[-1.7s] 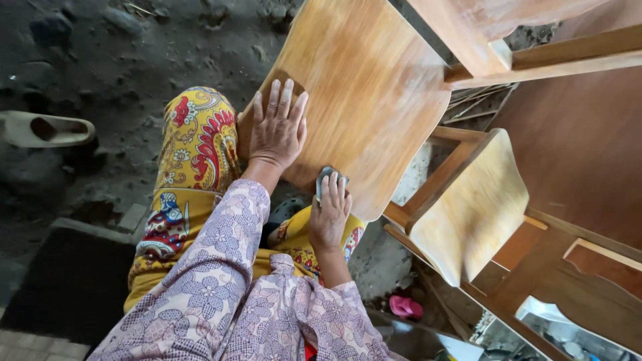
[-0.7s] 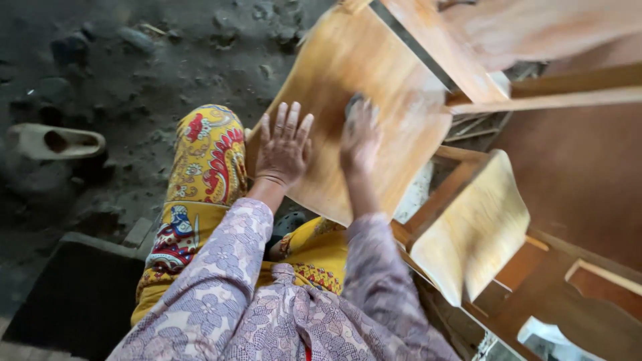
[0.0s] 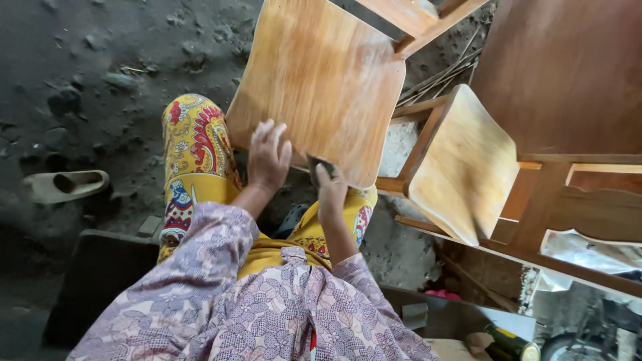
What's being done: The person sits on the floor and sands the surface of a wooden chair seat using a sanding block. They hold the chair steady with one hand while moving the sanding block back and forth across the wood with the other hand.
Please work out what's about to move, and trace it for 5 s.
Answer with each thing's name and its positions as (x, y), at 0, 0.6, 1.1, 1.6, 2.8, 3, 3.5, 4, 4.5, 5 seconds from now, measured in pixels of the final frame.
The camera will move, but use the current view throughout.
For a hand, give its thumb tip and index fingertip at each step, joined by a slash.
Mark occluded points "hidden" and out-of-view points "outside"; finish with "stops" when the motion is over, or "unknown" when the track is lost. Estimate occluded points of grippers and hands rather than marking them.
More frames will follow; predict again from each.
grey sanding block: (321, 168) (312, 164) (291, 163) (311, 107) (329, 131) (312, 166) (344, 86) (317, 150) (315, 153) (308, 166)
left hand: (289, 142)/(285, 124) (318, 170)/(315, 162) (288, 171)/(296, 151) (308, 122)/(314, 103) (325, 142)/(333, 121) (310, 182)/(318, 158) (344, 101)/(346, 75) (315, 162)/(324, 141) (312, 163)/(321, 156) (310, 187)/(318, 180)
right hand: (317, 164)/(317, 161) (328, 172)/(320, 177) (306, 185)/(302, 187) (311, 184)/(305, 184) (312, 181)/(304, 178) (308, 181)/(301, 179) (304, 182)/(295, 182) (306, 182)/(298, 181) (309, 181)/(299, 181) (311, 172)/(300, 179)

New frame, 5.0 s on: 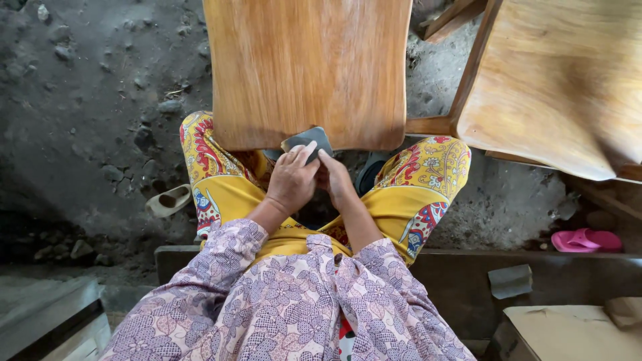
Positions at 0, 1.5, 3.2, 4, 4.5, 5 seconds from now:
grey sanding block: (309, 144) (318, 101) (306, 45) (289, 133) (291, 54) (289, 19)
left hand: (313, 169)/(322, 158) (335, 71)/(334, 70) (298, 9)/outside (297, 90)/(294, 88) (285, 17)/(294, 8) (291, 12)/(292, 22)
right hand: (318, 149)/(311, 159) (312, 157)/(306, 159) (313, 158)/(307, 158) (322, 155)/(318, 155) (329, 141)/(319, 148) (332, 143)/(325, 153)

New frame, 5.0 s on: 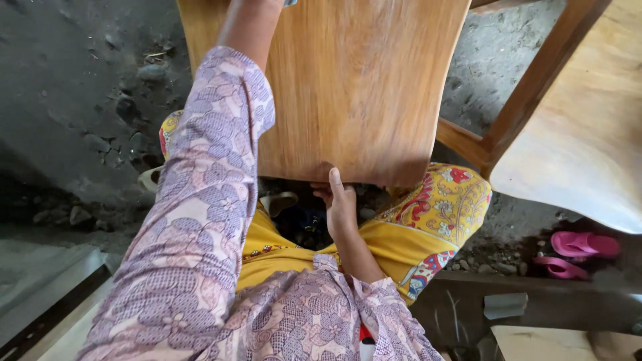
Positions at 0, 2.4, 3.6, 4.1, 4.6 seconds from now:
grey sanding block: (288, 3) (303, 80) hidden hidden (299, 80)
left hand: outside/(291, 6) (315, 9)/(310, 21) unknown

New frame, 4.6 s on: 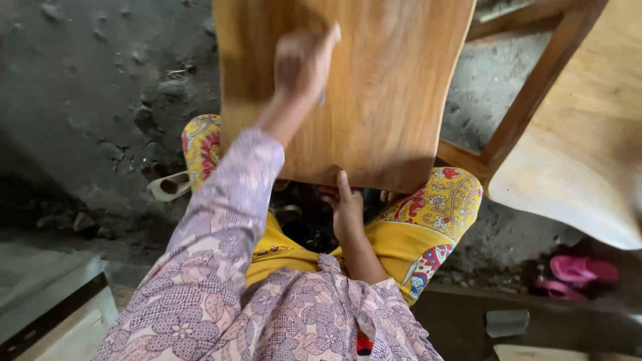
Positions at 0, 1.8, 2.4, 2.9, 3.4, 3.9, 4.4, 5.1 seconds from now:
grey sanding block: (318, 94) hidden hidden (303, 191) (314, 186) (317, 188) (304, 200) (303, 205)
right hand: (342, 174)/(333, 173) (340, 173)/(335, 176) (336, 170)/(333, 176) (325, 195)/(312, 193) (331, 192)/(332, 188) (330, 188)/(334, 185) (303, 211)/(296, 191) (291, 180)/(295, 180)

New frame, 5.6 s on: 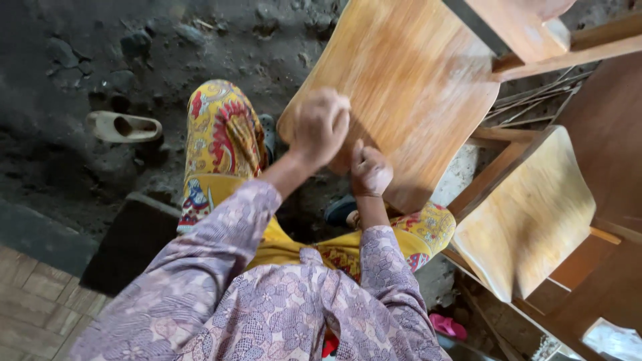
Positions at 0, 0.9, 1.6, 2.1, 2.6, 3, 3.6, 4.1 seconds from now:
grey sanding block: (371, 148) (411, 75) (351, 160) (400, 76) (416, 49) (419, 57) (422, 68) (414, 76)
left hand: (346, 111)/(344, 110) (316, 52)/(312, 73) (328, 50)/(315, 70) stops
right hand: (361, 142)/(363, 163) (425, 21)/(424, 46) (360, 124)/(363, 141) (410, 24)/(413, 46) (437, 2)/(434, 12) (349, 135)/(352, 156) (444, 19)/(444, 28) (446, 42)/(442, 37)

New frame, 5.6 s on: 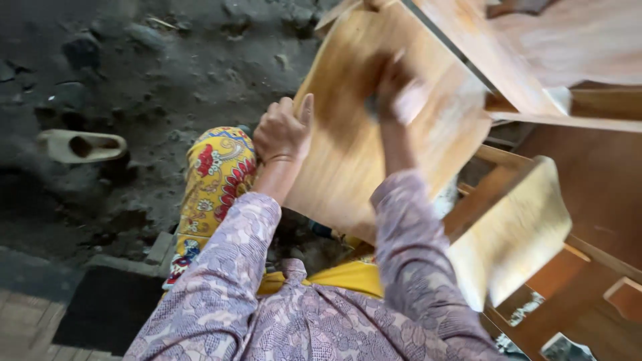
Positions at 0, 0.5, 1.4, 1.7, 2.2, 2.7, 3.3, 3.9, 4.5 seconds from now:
grey sanding block: (374, 104) (335, 205) (408, 84) (351, 200) (338, 233) (325, 231) (325, 218) (326, 211) (350, 227)
left hand: (310, 100)/(291, 115) (312, 100)/(292, 114) (311, 103)/(292, 114) (313, 109)/(296, 99) (343, 256)/(345, 231) (313, 216)/(313, 215) (314, 219)/(319, 222) (313, 220)/(314, 221) (292, 225)/(291, 207)
right hand: (390, 57)/(394, 73) (349, 163)/(347, 183) (437, 42)/(432, 50) (365, 160)/(363, 173) (356, 213)/(354, 229) (332, 261)/(334, 265) (317, 240)/(315, 227) (316, 235)/(315, 217) (340, 236)/(338, 226)

